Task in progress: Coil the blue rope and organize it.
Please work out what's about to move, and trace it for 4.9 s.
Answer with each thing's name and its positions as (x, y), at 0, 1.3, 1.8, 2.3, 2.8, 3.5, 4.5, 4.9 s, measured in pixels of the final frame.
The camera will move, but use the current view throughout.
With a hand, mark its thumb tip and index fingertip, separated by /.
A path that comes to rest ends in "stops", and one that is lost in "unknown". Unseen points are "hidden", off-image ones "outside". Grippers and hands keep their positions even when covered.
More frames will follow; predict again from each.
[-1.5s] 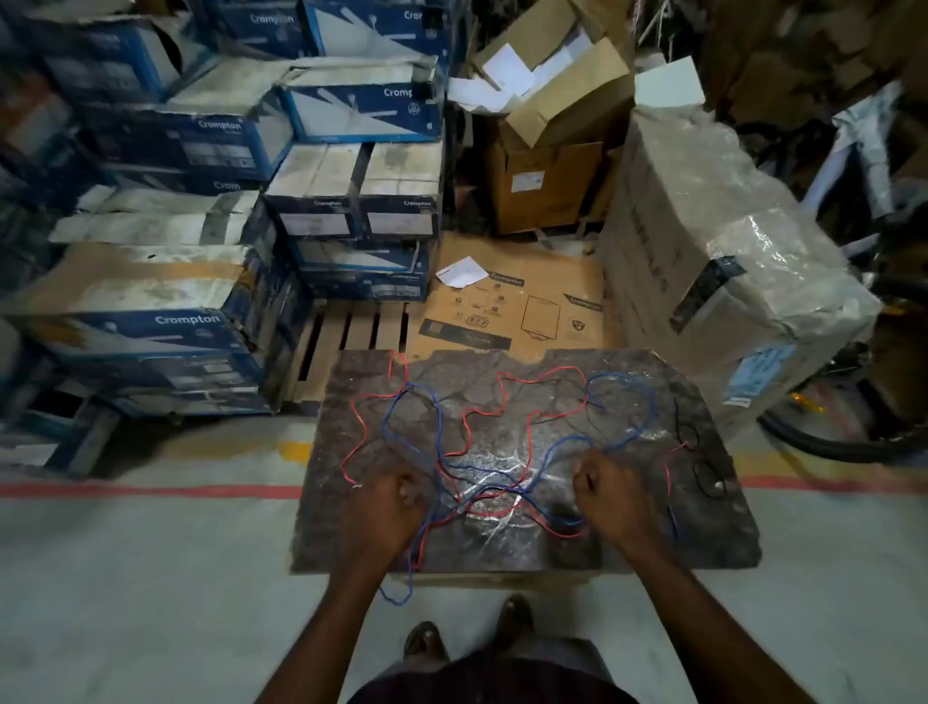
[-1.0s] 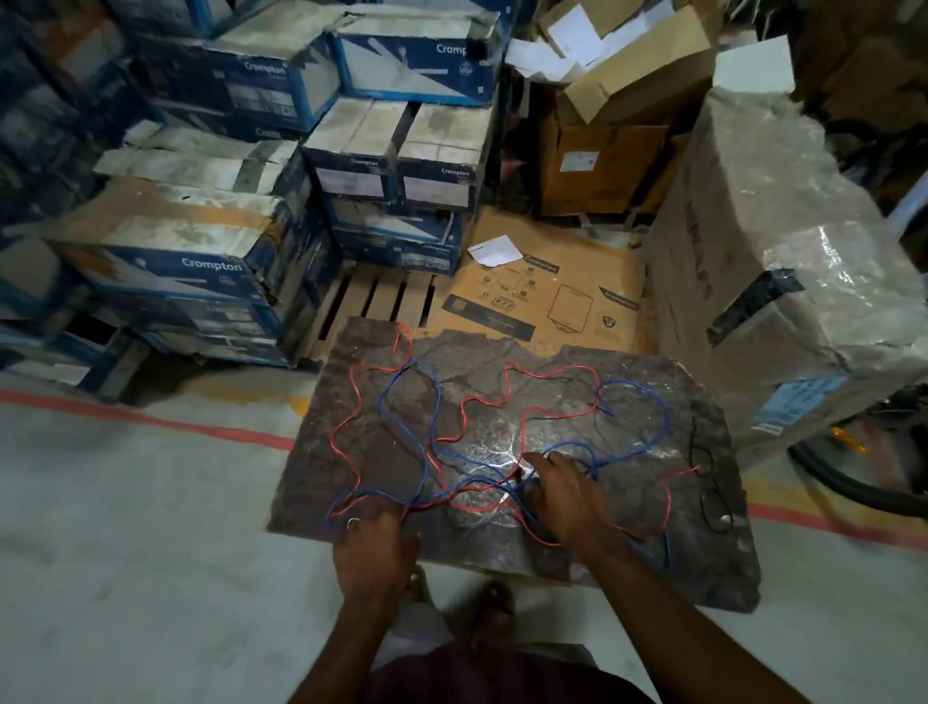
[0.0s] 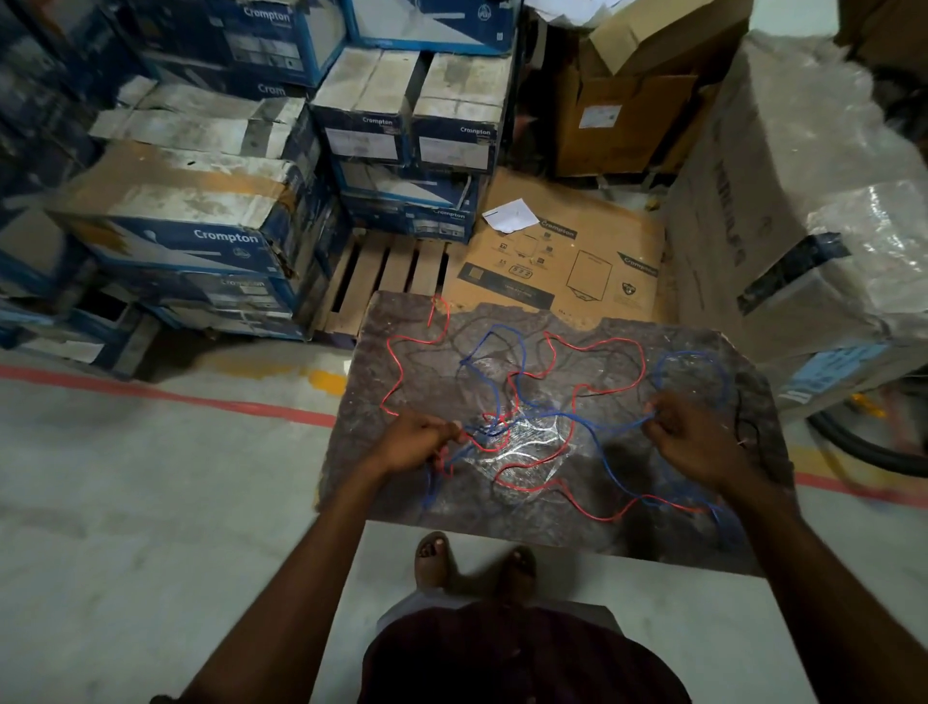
blue rope: (544, 415) (465, 425) (503, 391) (540, 318) (534, 326) (520, 346) (565, 385) (589, 397)
left hand: (454, 428)/(461, 442) (380, 446)/(395, 467) (437, 372)/(458, 381) (423, 372)/(433, 372) (406, 368)/(404, 368) (699, 339)/(635, 364) (505, 317)/(488, 351) (529, 351)/(546, 289)
right hand: (653, 430)/(648, 422) (485, 433)/(482, 439) (518, 396)/(513, 395) (646, 285)/(645, 282) (687, 305)/(709, 323) (575, 359)/(569, 336) (762, 373)/(704, 355) (740, 322)/(682, 327)

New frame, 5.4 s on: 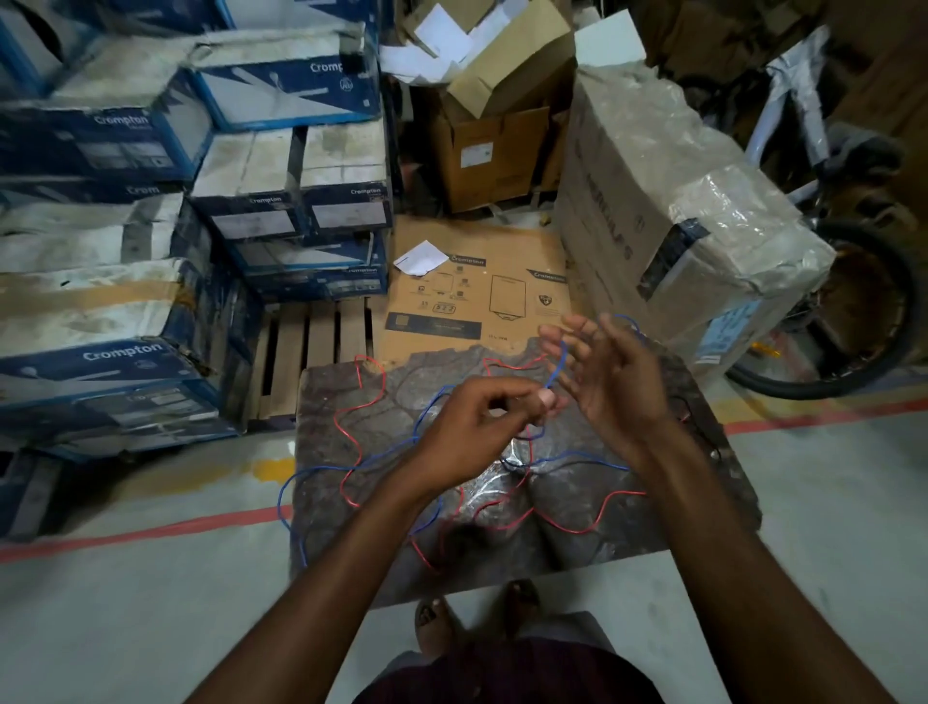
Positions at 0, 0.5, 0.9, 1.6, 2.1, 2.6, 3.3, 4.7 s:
blue rope: (544, 399) (495, 415) (500, 404) (467, 399) (489, 408) (456, 416) (480, 378) (487, 383)
left hand: (548, 392)/(561, 403) (477, 341)/(492, 324) (463, 313)/(470, 348) (463, 257)/(479, 284) (471, 349)/(506, 367) (423, 281)/(430, 318) (470, 353)/(486, 371) (472, 371)/(488, 381)
right hand: (596, 316)/(561, 324) (523, 399)/(522, 432) (548, 323)/(539, 342) (502, 404)/(498, 434) (524, 297)/(524, 302) (476, 350)/(457, 374) (506, 367)/(506, 384) (527, 345)/(524, 359)

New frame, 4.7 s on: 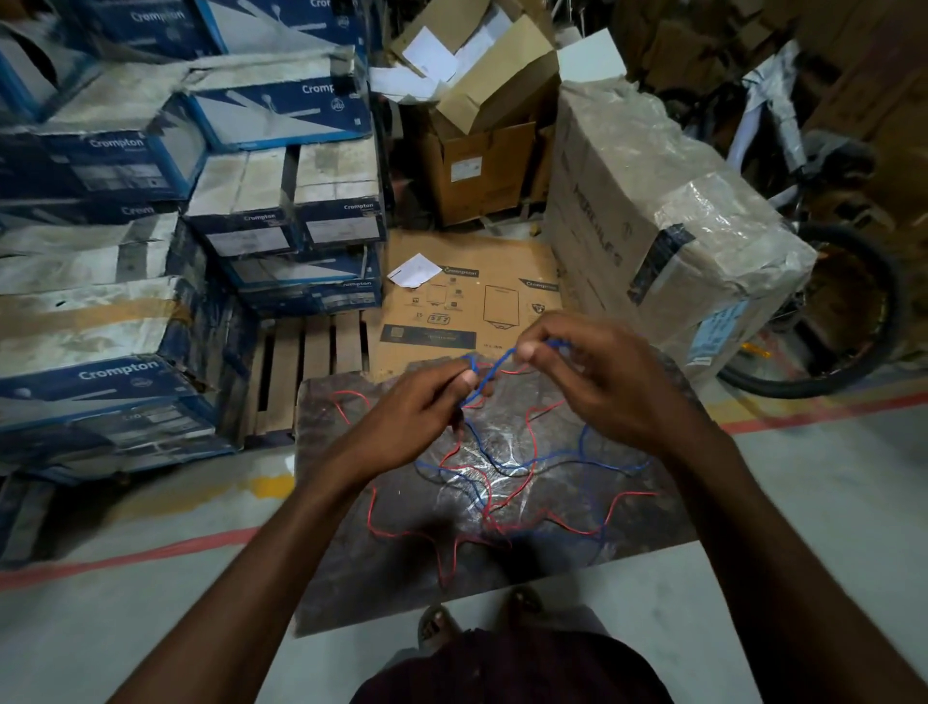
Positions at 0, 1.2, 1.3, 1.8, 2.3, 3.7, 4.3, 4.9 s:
blue rope: (486, 383) (475, 390) (464, 396) (413, 341) (455, 352) (418, 348) (410, 379) (393, 320)
left hand: (471, 372)/(486, 383) (467, 376)/(478, 412) (456, 384)/(465, 427) (389, 299)/(402, 323) (463, 351)/(469, 370) (414, 317)/(433, 353) (395, 350)/(417, 401) (369, 275)/(410, 287)
right hand: (523, 344)/(521, 358) (500, 359)/(507, 364) (496, 347)/(504, 349) (467, 399)/(466, 425) (495, 388)/(493, 400) (483, 425)/(488, 429) (481, 323)/(474, 330) (432, 472)/(444, 470)

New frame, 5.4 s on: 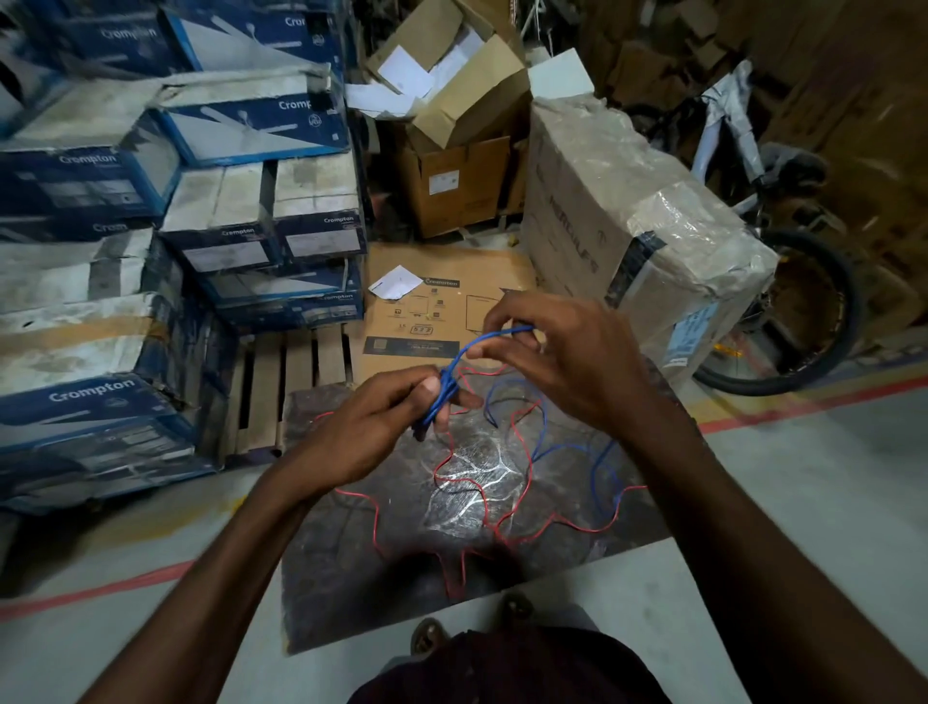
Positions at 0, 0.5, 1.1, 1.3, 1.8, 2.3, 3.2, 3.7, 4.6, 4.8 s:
blue rope: (442, 389) (395, 355) (387, 312) (405, 325) (472, 393) (441, 365) (416, 303) (462, 353) (433, 304) (433, 288)
left hand: (440, 378)/(457, 417) (369, 311)/(370, 354) (357, 270)/(390, 287) (385, 289)/(422, 304) (473, 381)/(462, 410) (430, 314)/(427, 372) (410, 271)/(432, 293) (454, 341)/(482, 347) (407, 275)/(446, 287) (404, 257)/(446, 273)
right hand: (473, 340)/(489, 335) (475, 347)/(486, 378) (459, 452)/(435, 448) (460, 455)/(442, 434) (568, 328)/(544, 312) (513, 246)/(518, 272) (477, 450)/(486, 455) (511, 260)/(509, 259) (473, 377)/(465, 384) (482, 395)/(475, 400)

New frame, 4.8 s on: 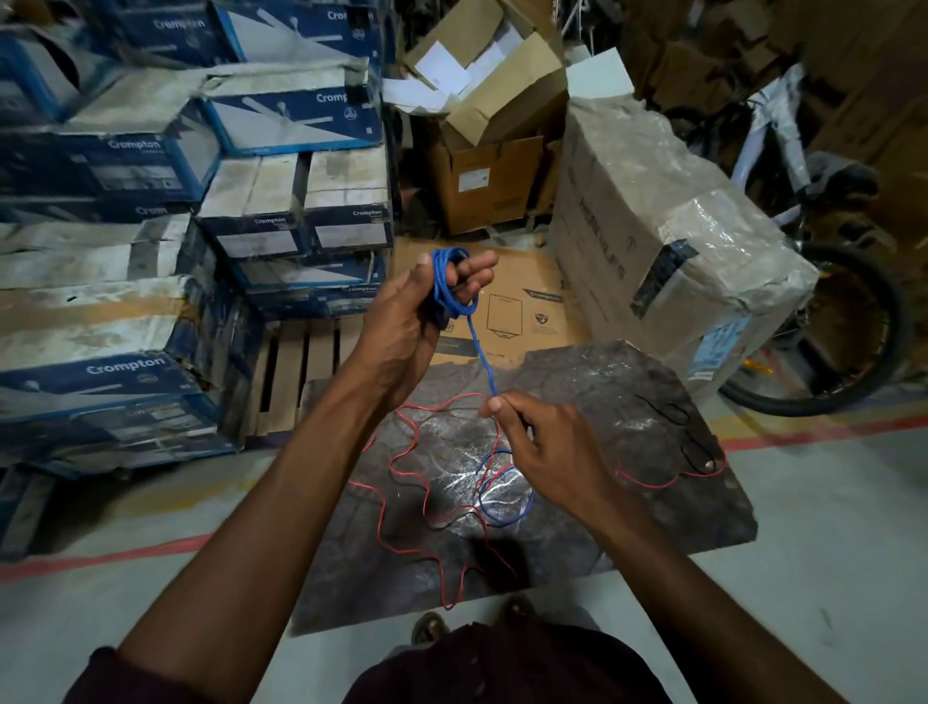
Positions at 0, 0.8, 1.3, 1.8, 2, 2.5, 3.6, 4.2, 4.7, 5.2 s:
blue rope: (452, 287) (489, 350) (446, 259) (490, 282) (500, 310) (463, 320) (427, 317) (378, 273) (399, 263) (376, 353)
left hand: (426, 255)/(466, 273) (479, 331)/(507, 366) (413, 226)/(447, 261) (488, 267)/(503, 287) (493, 299)/(506, 330) (446, 282)/(473, 340) (419, 302)/(447, 327) (341, 237)/(374, 290) (386, 247)/(428, 254) (368, 320)/(410, 362)
right hand: (495, 398)/(488, 402) (531, 265)/(537, 260) (496, 353)/(476, 380) (499, 401)/(496, 404) (539, 313)/(530, 317) (526, 259)/(521, 276) (480, 290)/(476, 296) (462, 310)/(452, 338) (380, 398)/(392, 422) (431, 305)/(446, 329)

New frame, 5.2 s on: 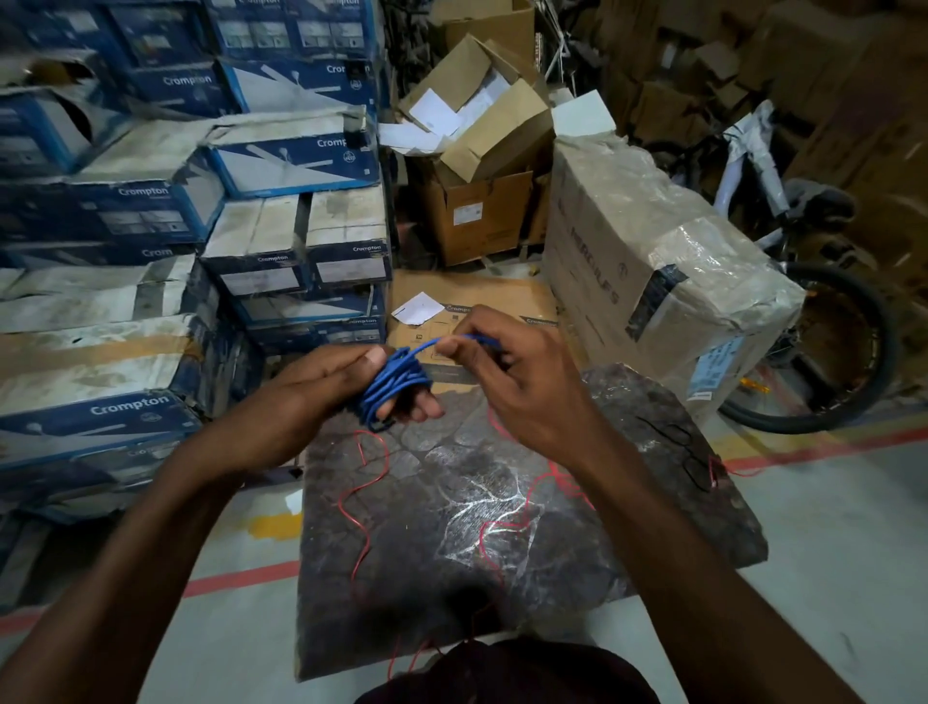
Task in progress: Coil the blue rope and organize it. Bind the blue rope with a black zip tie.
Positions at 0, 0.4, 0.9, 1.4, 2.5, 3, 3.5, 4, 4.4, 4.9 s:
blue rope: (392, 385) (395, 310) (437, 315) (459, 352) (463, 419) (461, 427) (469, 440) (518, 427) stops
black zip tie: (679, 443) (679, 443) (679, 443) (679, 443) (679, 443) (679, 443) (679, 443) (687, 430) (671, 425) (659, 372)
left hand: (384, 354)/(424, 393) (352, 274)/(379, 324) (409, 283)/(466, 304) (449, 313)/(492, 354) (456, 417)/(489, 411) (461, 422)/(490, 427) (465, 438)/(477, 440) (505, 429)/(535, 427) (493, 432)/(527, 429) (518, 426)/(532, 425)
right hand: (443, 338)/(456, 360) (456, 351)/(441, 386) (442, 377)/(457, 419) (456, 358)/(483, 370) (461, 395)/(486, 398) (459, 398)/(489, 404) (691, 421)/(684, 437) (703, 453)/(703, 453) (671, 441)/(674, 437) (654, 392)/(656, 396)

